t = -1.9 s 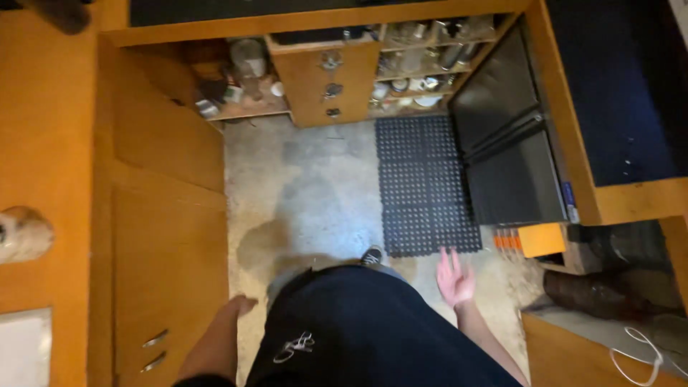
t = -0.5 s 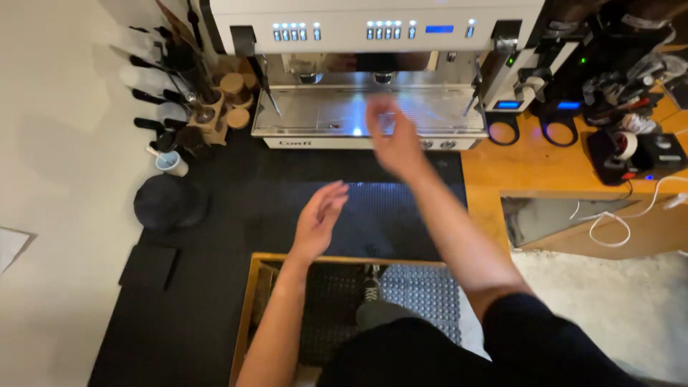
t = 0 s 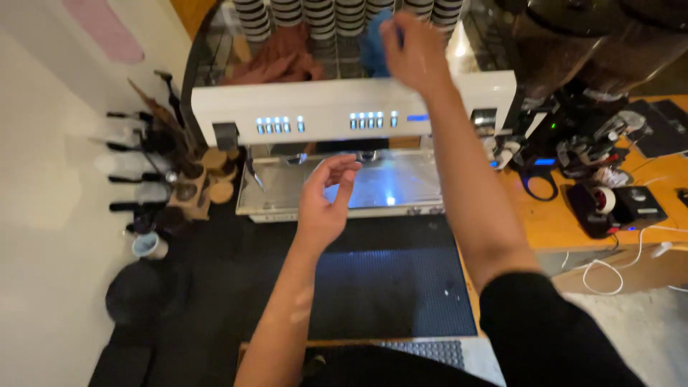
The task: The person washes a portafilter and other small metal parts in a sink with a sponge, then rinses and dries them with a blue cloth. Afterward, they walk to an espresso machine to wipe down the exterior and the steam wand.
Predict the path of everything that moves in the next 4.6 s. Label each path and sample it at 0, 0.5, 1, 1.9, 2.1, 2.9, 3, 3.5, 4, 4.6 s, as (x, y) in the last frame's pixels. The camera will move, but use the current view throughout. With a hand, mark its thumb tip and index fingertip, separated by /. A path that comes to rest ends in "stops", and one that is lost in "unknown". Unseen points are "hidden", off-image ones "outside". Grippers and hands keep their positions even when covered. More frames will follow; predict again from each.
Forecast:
blue cloth: (376, 45) (338, 248) (302, 263) (306, 247) (338, 225) (304, 294) (312, 293) (319, 263) (332, 258) (330, 260)
left hand: (355, 173)/(353, 152) (325, 175)/(325, 170) (299, 233)/(328, 224) (297, 213)/(338, 213) (325, 230)/(353, 235) (312, 249)/(353, 260) (297, 254)/(336, 269) (284, 233)/(355, 251) (310, 241)/(345, 240) (303, 225)/(344, 217)
right hand: (389, 46)/(403, 45) (346, 196)/(350, 179) (324, 207)/(317, 186) (293, 250)/(309, 209) (341, 237)/(336, 223) (367, 299)/(344, 299) (363, 303)/(342, 305) (285, 295)/(287, 265) (305, 277)/(312, 254) (326, 263)/(334, 245)

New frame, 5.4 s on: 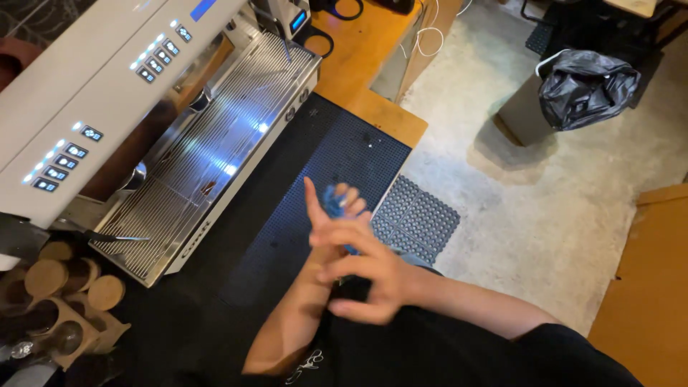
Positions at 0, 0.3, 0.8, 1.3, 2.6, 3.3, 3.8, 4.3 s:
blue cloth: (337, 210) (364, 206) (301, 206) (298, 229) (326, 229) (327, 241) (319, 182) (295, 245)
left hand: (324, 203)/(339, 188) (312, 223)/(323, 204) (254, 219)/(308, 177) (270, 217)/(302, 208) (298, 211)/(342, 215) (306, 228)/(317, 217) (304, 219)/(309, 195) (271, 216)/(276, 221)
right hand: (338, 299)/(320, 261) (376, 205)/(329, 242) (300, 253)/(282, 199) (309, 233)/(262, 163) (343, 314)/(285, 288) (315, 306)/(297, 268) (315, 172)/(299, 166) (304, 256)/(273, 191)

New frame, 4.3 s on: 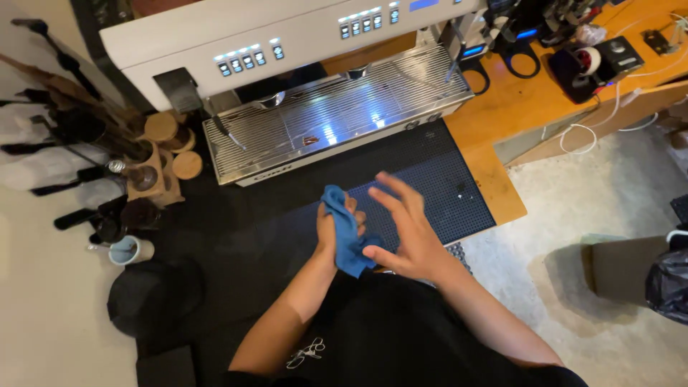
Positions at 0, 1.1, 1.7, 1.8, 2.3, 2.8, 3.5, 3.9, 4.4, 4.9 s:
blue cloth: (347, 234) (383, 220) (466, 288) (451, 284) outside outside outside outside outside outside
left hand: (345, 198)/(347, 204) (331, 202)/(388, 209) (458, 251)/(475, 263) (466, 266)/(474, 276) outside outside outside outside outside outside
right hand: (362, 253)/(376, 185) (368, 227)/(371, 205) (448, 328)/(522, 286) (497, 346)/(561, 318) outside outside outside outside outside outside

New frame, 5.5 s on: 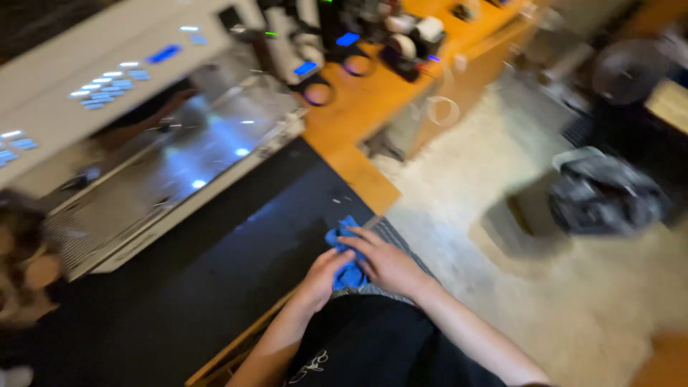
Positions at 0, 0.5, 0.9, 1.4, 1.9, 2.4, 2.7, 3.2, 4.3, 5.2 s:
blue cloth: (347, 258) (207, 87) hidden hidden hidden hidden hidden hidden hidden (143, 15)
small red-handled brush: hidden hidden hidden hidden hidden hidden (282, 76) (332, 69) (360, 42) (379, 29)
left hand: (340, 249)/(354, 245) (167, 61)/(157, 55) unknown
right hand: (352, 269)/(341, 242) (294, 153)/(287, 133) (329, 191)/(315, 187) (335, 120)/(325, 116) (269, 55)/(243, 41) (268, 43)/(264, 42) (283, 65)/(275, 65) (328, 81)/(325, 67) (357, 52)/(357, 39) (388, 40)/(384, 24)

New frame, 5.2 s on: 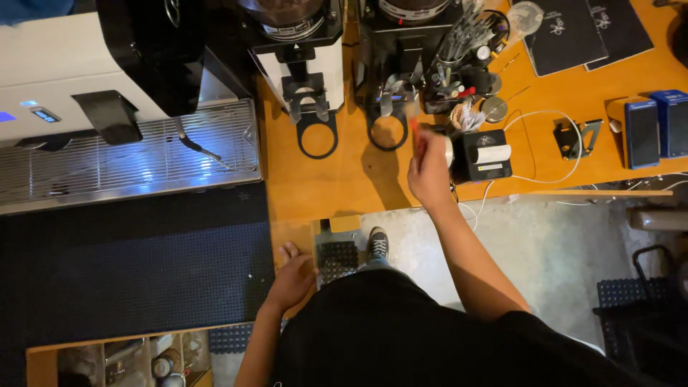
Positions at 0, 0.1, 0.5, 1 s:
small red-handled brush: (416, 129) (415, 100) (405, 126) (394, 124)
right hand: (419, 148)/(425, 128) (420, 132)/(420, 110) (412, 140)/(415, 125) (402, 128)/(399, 120)

